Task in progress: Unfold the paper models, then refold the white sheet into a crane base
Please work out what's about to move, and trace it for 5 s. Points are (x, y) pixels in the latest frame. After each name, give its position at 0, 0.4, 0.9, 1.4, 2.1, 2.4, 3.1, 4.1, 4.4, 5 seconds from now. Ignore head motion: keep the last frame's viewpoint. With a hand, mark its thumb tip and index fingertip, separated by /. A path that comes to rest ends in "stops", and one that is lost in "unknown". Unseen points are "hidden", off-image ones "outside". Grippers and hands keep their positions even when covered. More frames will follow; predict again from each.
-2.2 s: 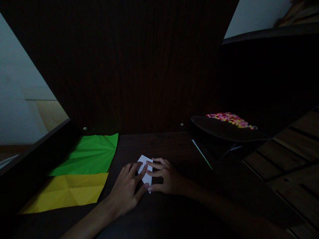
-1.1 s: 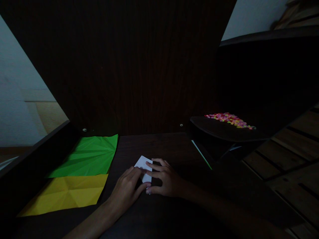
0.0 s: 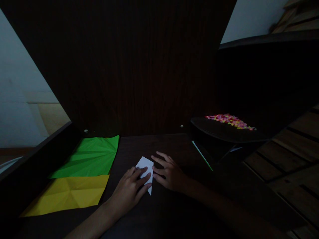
white folded origami paper: (146, 171) (146, 171) (145, 171) (148, 171) (150, 172) (150, 173) (150, 173) (149, 174) (150, 178) (149, 180)
left hand: (148, 185)/(153, 176) (148, 184)/(152, 176) (148, 187)/(149, 177) (142, 185)/(151, 177) (139, 185)/(153, 176) (144, 182)/(150, 170) (144, 181)/(145, 165) (145, 186)/(149, 178) (147, 191)/(153, 180) (147, 192)/(154, 181)
right hand: (154, 176)/(151, 170) (154, 185)/(150, 183) (158, 171)/(153, 170) (160, 173)/(153, 169) (156, 183)/(152, 173) (155, 183)/(151, 172) (156, 185)/(149, 167) (155, 173)/(154, 162) (155, 172)/(153, 164) (156, 173)/(153, 171)

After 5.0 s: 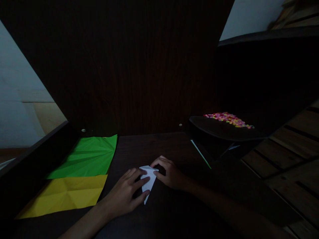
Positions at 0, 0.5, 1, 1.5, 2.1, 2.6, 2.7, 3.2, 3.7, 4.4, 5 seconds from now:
white folded origami paper: (148, 179) (148, 181) (148, 182) (149, 183) (149, 181) (148, 182) (149, 181) (148, 183) (147, 183) (144, 172) (145, 170)
left hand: (146, 192)/(153, 180) (146, 192)/(152, 172) (147, 192)/(153, 174) (148, 192)/(152, 173) (147, 192)/(152, 173) (147, 190)/(151, 173) (147, 191)/(151, 173) (148, 191)/(150, 174) (149, 192)/(149, 171) (142, 177)/(144, 169) (141, 180)/(148, 174)
right hand: (155, 172)/(151, 170) (154, 179)/(150, 180) (154, 175)/(149, 173) (153, 177)/(149, 174) (156, 171)/(157, 176) (154, 171)/(157, 175) (154, 171)/(154, 173) (154, 172)/(153, 174) (153, 173)/(154, 171) (154, 169)/(152, 166) (156, 175)/(151, 174)

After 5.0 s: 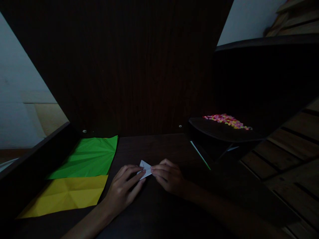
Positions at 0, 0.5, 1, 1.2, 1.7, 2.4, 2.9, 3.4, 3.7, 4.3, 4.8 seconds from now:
left hand: (141, 180)/(148, 174) (142, 185)/(150, 179) (142, 188)/(150, 183) (141, 188)/(148, 182) (142, 185)/(150, 182) (140, 184)/(147, 181) (139, 182)/(146, 177) (136, 180)/(140, 178) (136, 180)/(139, 182) (139, 177)/(144, 169) (141, 173)/(144, 171)
right hand: (156, 175)/(151, 174) (153, 181)/(150, 180) (152, 184)/(148, 183) (152, 183)/(149, 183) (153, 182)/(149, 182) (152, 182)/(151, 179) (155, 179)/(151, 177) (155, 177)/(153, 175) (154, 177)/(152, 175) (154, 175)/(150, 170) (152, 172)/(149, 170)

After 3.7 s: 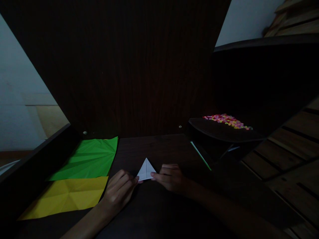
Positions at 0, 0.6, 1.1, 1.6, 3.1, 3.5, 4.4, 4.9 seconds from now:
white folded origami paper: (147, 171) (146, 166) (145, 167) (145, 168) (146, 164) (146, 166) (144, 173) (143, 178)
left hand: (136, 181)/(139, 183) (139, 178)/(144, 170) (141, 174)/(144, 172) (140, 176)/(144, 173) (144, 178)/(147, 178) (144, 176)/(141, 164) (148, 180)/(149, 184) (145, 175)/(150, 185)
right hand: (154, 178)/(152, 176) (154, 176)/(149, 171) (152, 173)/(149, 171) (155, 178)/(149, 174) (151, 175)/(151, 175) (150, 176)/(155, 169) (149, 185)/(150, 169) (150, 180)/(144, 172)

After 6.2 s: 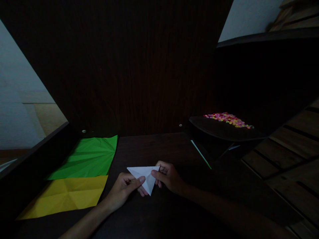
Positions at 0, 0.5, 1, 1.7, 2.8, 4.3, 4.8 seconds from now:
left hand: (147, 178)/(147, 195) (149, 182)/(150, 189) (146, 178)/(146, 174) (150, 187)/(145, 186) (147, 180)/(141, 181) (149, 183)/(144, 185) (148, 180)/(144, 178)
right hand: (150, 172)/(154, 176) (149, 177)/(152, 179) (150, 171)/(149, 172) (148, 177)/(151, 177) (149, 173)/(151, 178) (149, 171)/(152, 179) (150, 169)/(151, 173)

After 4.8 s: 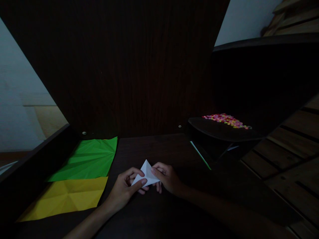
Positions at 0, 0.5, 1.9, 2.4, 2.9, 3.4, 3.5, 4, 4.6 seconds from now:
white folded origami paper: (146, 175) (144, 171) (149, 171) (150, 172) (151, 173) (147, 168) (147, 168) (150, 171) (148, 181)
left hand: (148, 181)/(144, 178) (145, 176)/(142, 173) (148, 180)/(144, 181) (148, 180)/(143, 179) (148, 181)/(141, 176) (146, 177)/(138, 172) (146, 177)/(139, 173) (146, 178)/(141, 174) (146, 183)/(142, 179)
right hand: (150, 169)/(150, 174) (149, 175)/(148, 166) (152, 166)/(150, 170) (151, 170)/(149, 173) (152, 170)/(150, 173) (152, 167)/(151, 169) (154, 164)/(152, 166) (156, 161)/(153, 166) (151, 175)/(150, 172)

